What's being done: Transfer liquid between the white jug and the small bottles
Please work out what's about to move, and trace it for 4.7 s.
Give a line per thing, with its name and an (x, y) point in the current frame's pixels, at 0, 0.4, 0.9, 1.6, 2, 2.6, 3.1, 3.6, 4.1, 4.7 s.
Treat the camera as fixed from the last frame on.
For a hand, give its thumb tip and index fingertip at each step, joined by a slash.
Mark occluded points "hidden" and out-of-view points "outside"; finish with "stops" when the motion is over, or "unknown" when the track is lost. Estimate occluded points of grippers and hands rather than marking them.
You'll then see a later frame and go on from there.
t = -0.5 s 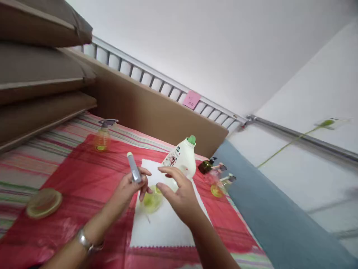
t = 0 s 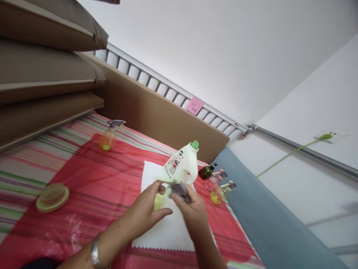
grey and green trigger spray head: (178, 191) (211, 180) (185, 179) (173, 179) (169, 179) (169, 183) (167, 183) (167, 183) (164, 183) (164, 183)
left hand: (168, 206)/(167, 185) (160, 197)/(158, 180) (157, 202)/(158, 184) (155, 206)/(159, 187) (155, 207)/(158, 188) (155, 206)/(158, 188) (158, 204)/(160, 187) (166, 194)/(162, 189) (168, 199)/(164, 184) (166, 192)/(166, 189)
right hand: (173, 193)/(172, 183) (203, 183)/(204, 175) (180, 183)/(180, 180) (170, 182)/(170, 183) (166, 182)/(167, 186) (166, 187)/(167, 190) (164, 187)/(165, 189) (168, 183)/(169, 179) (166, 184)/(166, 186) (167, 184)/(166, 187)

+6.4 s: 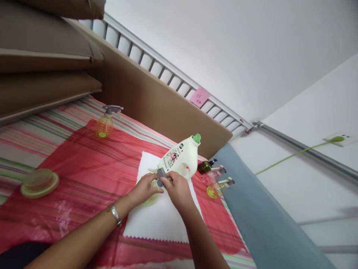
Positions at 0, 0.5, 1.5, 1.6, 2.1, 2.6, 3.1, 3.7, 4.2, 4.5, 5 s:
clear yellow spray bottle body: (149, 197) (152, 195) (156, 193) (165, 194) (231, 204) (226, 204) (223, 204) stops
grey and green trigger spray head: (161, 176) (160, 177) (173, 179) (185, 181) (246, 197) (239, 198) stops
ribbed yellow spray bottle body: (104, 126) (104, 126) (104, 126) (104, 126) (104, 126) (104, 126) (104, 126) (104, 126) (104, 126) (114, 134) (149, 188)
grey and green trigger spray head: (112, 109) (112, 109) (112, 109) (112, 109) (112, 109) (112, 109) (112, 109) (112, 109) (108, 110) (123, 121) (169, 172)
left hand: (164, 190)/(163, 183) (164, 191)/(161, 179) (162, 189)/(162, 176) (161, 186)/(161, 174) (153, 184)/(153, 174) (148, 183)/(150, 175) unknown
right hand: (164, 177)/(163, 181) (163, 178)/(163, 181) (176, 184)/(177, 183) (188, 187)/(188, 187) (247, 198)/(247, 198) (239, 198)/(240, 196) (246, 194)/(244, 192) (157, 141)/(153, 137) (108, 111)/(109, 104) (120, 122)/(124, 122) (170, 174)/(167, 175)

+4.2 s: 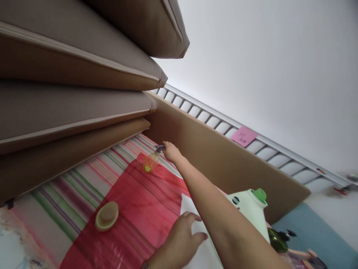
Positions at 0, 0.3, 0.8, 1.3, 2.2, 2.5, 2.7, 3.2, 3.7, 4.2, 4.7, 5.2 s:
ribbed yellow spray bottle body: (151, 162) (161, 170) (204, 258) outside (198, 263) (199, 263) (203, 267) (203, 265) (207, 268) (205, 255) (209, 259) (204, 254)
grey and green trigger spray head: (161, 149) (172, 161) (234, 244) (228, 249) (223, 246) (224, 248) (225, 249) (223, 251) (226, 253) stops
left hand: (207, 236)/(206, 220) (212, 243)/(208, 229) (204, 218)/(204, 225) (226, 262)/(229, 251) (220, 259)/(213, 244) (225, 264)/(218, 249) (225, 263)/(221, 246) (227, 268)/(222, 252) outside/(229, 255) outside/(222, 257) outside/(229, 254) outside/(219, 249)
right hand: (161, 150)/(162, 143) (172, 162)/(174, 161) (238, 249)/(233, 248) (234, 250)/(227, 251) (235, 253)/(230, 255) (235, 257)/(230, 258) (235, 258)/(229, 257) (235, 260)/(230, 261) (236, 260)/(228, 258) (236, 258)/(229, 262) stops

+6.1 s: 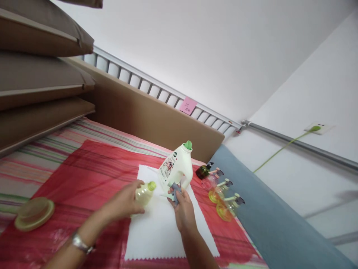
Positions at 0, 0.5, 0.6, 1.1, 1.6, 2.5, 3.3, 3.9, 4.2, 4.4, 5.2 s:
white jug with green spout: (177, 167) (177, 167) (177, 167) (177, 171) (186, 184) (222, 232) (225, 216) (227, 212) (228, 211) (230, 211) (231, 207)
ribbed yellow spray bottle body: (143, 195) (139, 182) (141, 184) (155, 202) (153, 201) (156, 205) stops
grey and green trigger spray head: (176, 191) (157, 191) (153, 191) (136, 190) stops
left hand: (143, 208)/(146, 184) (144, 190)/(141, 168) (146, 192)/(143, 169) (155, 215)/(155, 189) (152, 214)/(153, 190) (154, 219)/(157, 195) stops

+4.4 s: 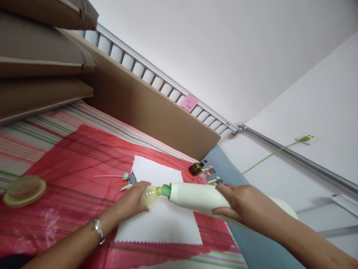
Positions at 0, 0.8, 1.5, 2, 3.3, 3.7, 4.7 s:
white jug with green spout: (220, 203) (223, 200) (224, 198) (227, 196) (234, 188) (234, 184) (185, 198)
ribbed yellow spray bottle body: (149, 195) (150, 195) (150, 195) (150, 195) (149, 195) (150, 195) (131, 175)
left hand: (147, 208)/(152, 186) (147, 209)/(152, 186) (147, 208)/(152, 186) (147, 208)/(152, 186) (148, 209)/(153, 186) (147, 209)/(152, 186) (138, 180)/(134, 166)
right hand: (214, 209)/(225, 204) (214, 207)/(225, 201) (213, 205)/(224, 198) (212, 204)/(222, 196) (207, 199)/(213, 194) (207, 197)/(210, 193) (197, 187)/(197, 191)

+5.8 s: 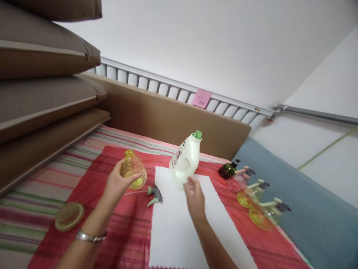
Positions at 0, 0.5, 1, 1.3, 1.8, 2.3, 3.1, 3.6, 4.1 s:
ribbed yellow spray bottle body: (133, 170) (129, 168) (157, 187) (174, 210) (176, 214) (177, 214) (178, 217) stops
grey and green trigger spray head: (155, 195) (154, 192) (205, 204) (258, 225) (254, 224) (238, 214) (207, 213) (198, 213) (196, 211)
left hand: (140, 172)/(130, 160) (136, 170)/(126, 158) (162, 197)/(155, 175) (176, 225)/(173, 197) (177, 232)/(176, 201) (178, 234)/(176, 202) (180, 238)/(178, 204) (179, 239)/(178, 206) (177, 237)/(176, 204)
right hand: (183, 184)/(185, 178) (154, 193)/(158, 183) (202, 202)/(203, 197) (259, 223)/(257, 206) (249, 222)/(248, 203) (233, 212)/(230, 195) (208, 212)/(204, 200) (197, 211)/(195, 204) (210, 207)/(196, 192)

